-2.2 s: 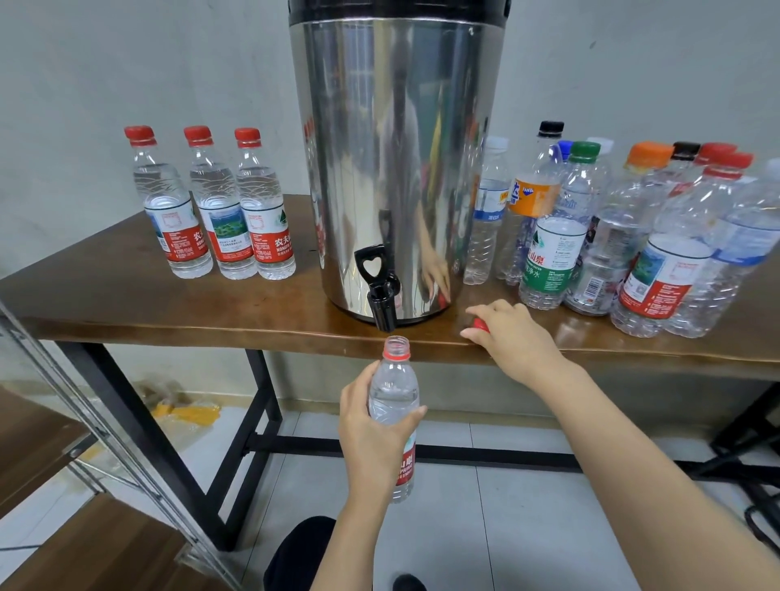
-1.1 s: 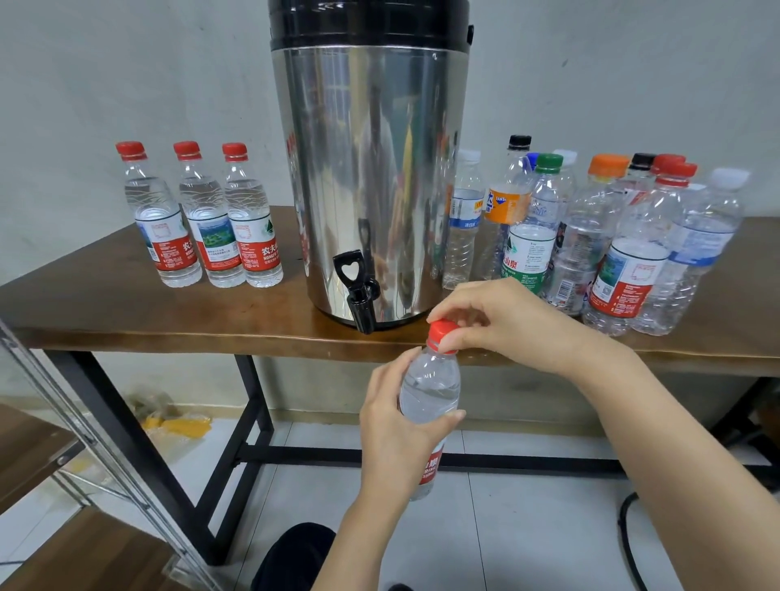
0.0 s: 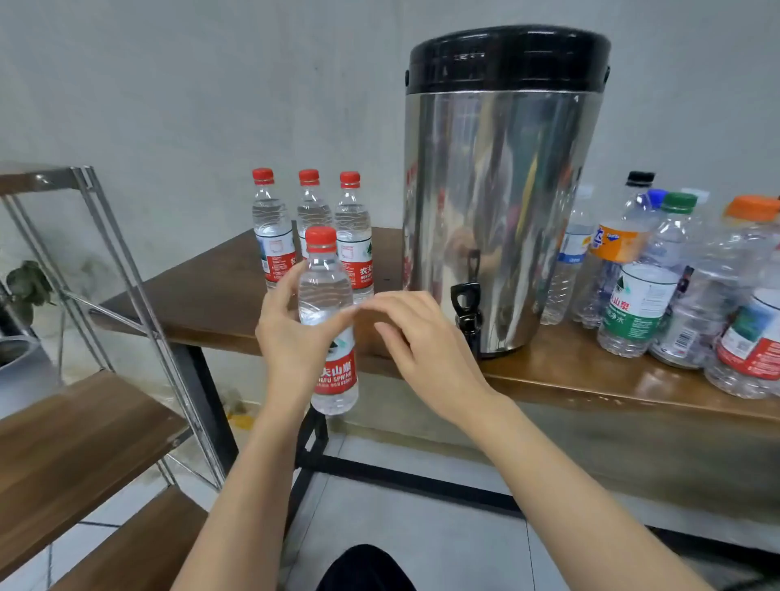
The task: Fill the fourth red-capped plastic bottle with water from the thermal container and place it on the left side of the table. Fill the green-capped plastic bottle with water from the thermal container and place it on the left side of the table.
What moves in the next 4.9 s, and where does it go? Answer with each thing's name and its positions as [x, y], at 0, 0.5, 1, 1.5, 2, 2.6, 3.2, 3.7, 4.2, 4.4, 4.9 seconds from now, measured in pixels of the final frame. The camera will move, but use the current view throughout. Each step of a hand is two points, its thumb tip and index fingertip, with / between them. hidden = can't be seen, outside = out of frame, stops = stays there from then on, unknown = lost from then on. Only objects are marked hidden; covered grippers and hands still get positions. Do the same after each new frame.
clear bottle with red label: [328, 324] [280, 245] [252, 241] [231, 231] [253, 243] stops
red bottle cap: [321, 238] [277, 188] [245, 186] [218, 176] stops
clear bottle with green label: [646, 280] [646, 280] [646, 280] [646, 280] [646, 280] [646, 280] [646, 280] [636, 289] [621, 325] [608, 377] [520, 415]
green bottle cap: [680, 201] [680, 201] [680, 201] [680, 201] [680, 201] [680, 201] [680, 201] [671, 203] [678, 243] [636, 288] [559, 363]
left hand: [357, 307]/[312, 263] [310, 243]/[259, 211] [284, 291]/[233, 250] [259, 269]/[220, 240] [265, 280]/[228, 262] [455, 272]/[461, 246] [587, 328]/[589, 305] [586, 327]/[577, 293] [686, 351]/[607, 284] [673, 404]/[599, 327] [566, 449]/[523, 386]
right hand: [384, 324]/[368, 302] [339, 310]/[335, 287] [338, 315]/[349, 297] [331, 316]/[341, 300] [329, 315]/[339, 309] [494, 332]/[488, 318] [677, 263]/[672, 235] [655, 209]/[684, 189] [651, 250]/[661, 223] [607, 301]/[620, 269] [538, 377]/[540, 359]

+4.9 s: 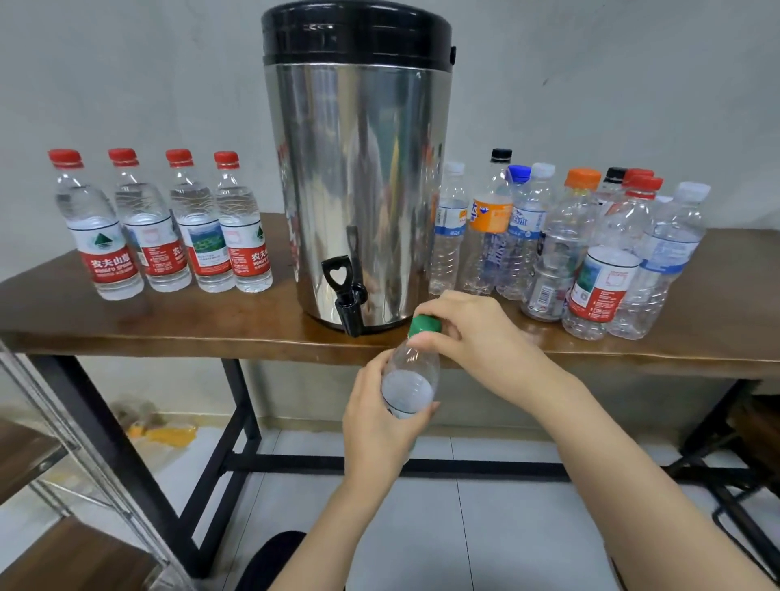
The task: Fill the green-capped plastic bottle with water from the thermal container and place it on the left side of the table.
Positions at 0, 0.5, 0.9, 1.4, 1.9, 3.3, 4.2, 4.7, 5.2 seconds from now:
clear bottle with green label: [411, 380] [404, 395] [383, 426] [365, 416] [361, 405] [365, 407] [361, 409] [358, 404] [356, 400]
black tap lever: [338, 273] [338, 273] [338, 273] [338, 273] [338, 273] [359, 289] stops
left hand: [441, 403]/[402, 351] [428, 420]/[393, 366] [405, 428]/[369, 380] [385, 408]/[344, 369] [378, 403]/[332, 349] [382, 404]/[339, 351] [378, 406]/[337, 356] [372, 404]/[336, 354] [370, 399]/[337, 340]
right hand: [405, 340]/[412, 324] [397, 352]/[407, 341] [428, 328]/[420, 305] [432, 335]/[432, 317] [368, 274]/[366, 243] [360, 299]/[368, 293] [364, 299]/[372, 296] stops

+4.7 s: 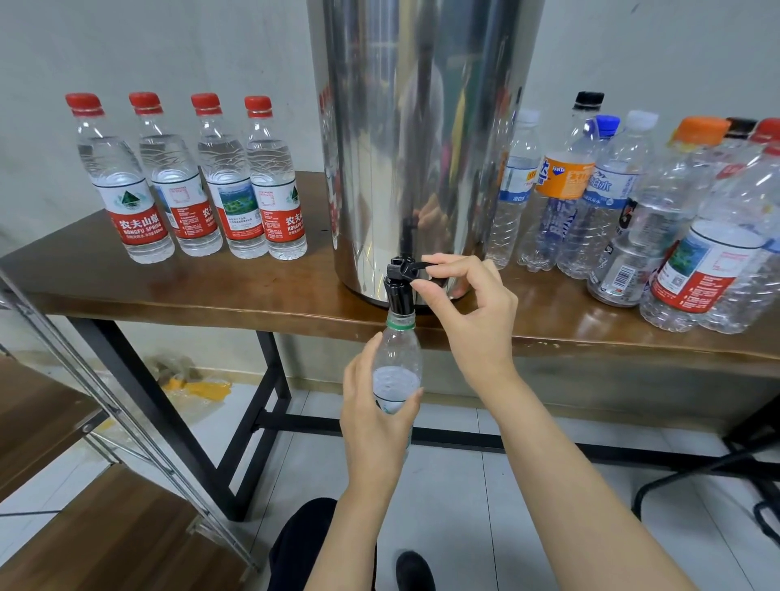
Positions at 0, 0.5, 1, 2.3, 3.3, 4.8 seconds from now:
left hand: [418, 391]/[381, 336] [415, 386]/[382, 320] [428, 388]/[387, 323] stops

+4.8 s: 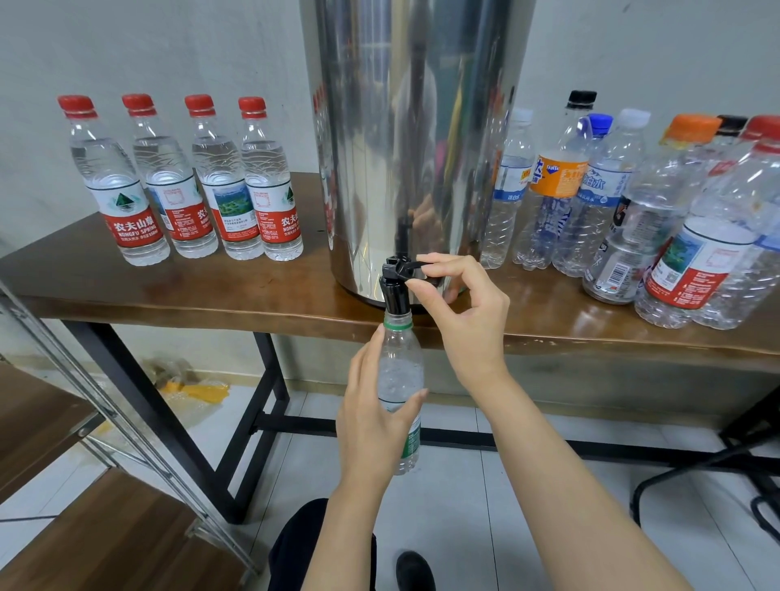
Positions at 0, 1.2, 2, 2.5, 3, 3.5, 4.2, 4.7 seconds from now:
clear bottle with green label: [400, 394] [401, 393] [399, 389] [401, 393] [435, 410] [457, 409] [408, 427] [298, 419]
green bottle cap: hidden hidden hidden [485, 309] [490, 304] [472, 319] [420, 337] [294, 331]
black tap lever: [412, 266] [412, 265] [384, 246] stops
left hand: [425, 393]/[382, 327] [427, 392]/[382, 327] [423, 390]/[385, 325] [426, 397]/[388, 330] [457, 417]/[425, 342] [478, 416]/[445, 338] [435, 422]/[399, 340] [341, 414]/[291, 338]
right hand: [415, 278]/[425, 273] [415, 276]/[426, 270] [370, 225]/[368, 231] [482, 250]/[486, 256] [478, 314]/[475, 293] [470, 326]/[443, 307] [412, 341]/[379, 302] [301, 332]/[277, 305]

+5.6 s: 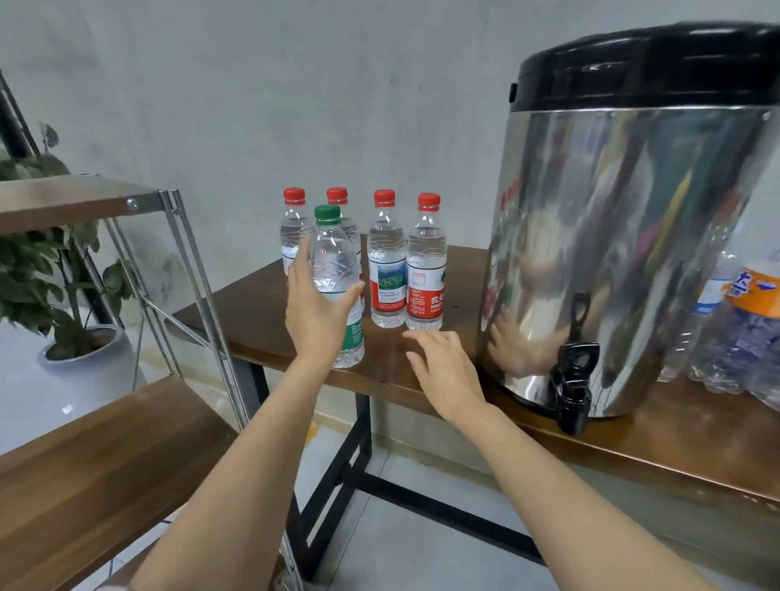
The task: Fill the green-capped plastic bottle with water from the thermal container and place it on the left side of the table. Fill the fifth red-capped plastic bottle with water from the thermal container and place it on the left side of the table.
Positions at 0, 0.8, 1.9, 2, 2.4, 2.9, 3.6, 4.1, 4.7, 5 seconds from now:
clear bottle with green label: [336, 290] [251, 258] [361, 335] stops
green bottle cap: [327, 214] [237, 201] [246, 196] stops
clear bottle with red picture label: outside outside outside outside outside outside outside [760, 485] [595, 555] [551, 543]
red bottle cap: outside outside outside outside outside outside outside outside [774, 441] [729, 459]
left hand: [363, 280]/[306, 238] [280, 298]/[226, 270] [411, 350]/[418, 324] [461, 351]/[471, 324] [775, 420]/[778, 378] [746, 417]/[740, 382] outside outside [682, 564]/[617, 481] [607, 539]/[554, 476]
right hand: [409, 350]/[405, 328] [404, 375]/[404, 357] [468, 403]/[454, 388] [518, 416]/[501, 398] outside outside outside outside [714, 433]/[701, 396] [691, 454]/[688, 426]

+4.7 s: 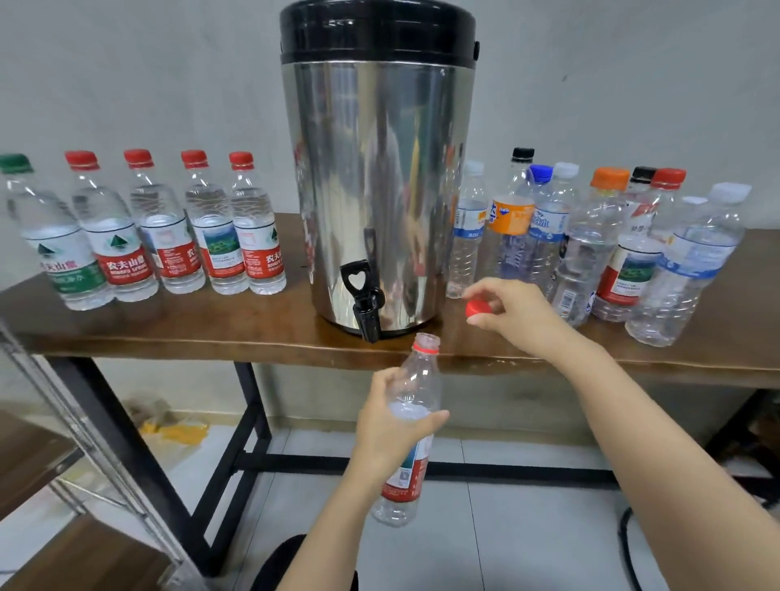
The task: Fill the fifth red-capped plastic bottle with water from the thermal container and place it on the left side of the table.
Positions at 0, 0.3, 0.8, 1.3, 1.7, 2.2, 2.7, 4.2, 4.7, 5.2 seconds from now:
clear bottle with red picture label: [408, 433] [382, 438] [377, 418] stops
red bottle cap: [478, 308] [473, 333] [461, 333] stops
black tap lever: [356, 278] [356, 278] [356, 278] [356, 277] [368, 294] [372, 303] [382, 295] stops
left hand: [447, 412]/[410, 370] [407, 415]/[371, 382] [401, 398]/[361, 360] stops
right hand: [468, 320]/[462, 296] [470, 343]/[469, 324] [447, 300]/[446, 282] [344, 269]/[343, 261] [372, 282]/[381, 289] [353, 316]/[374, 313] [389, 300]/[384, 300] stops

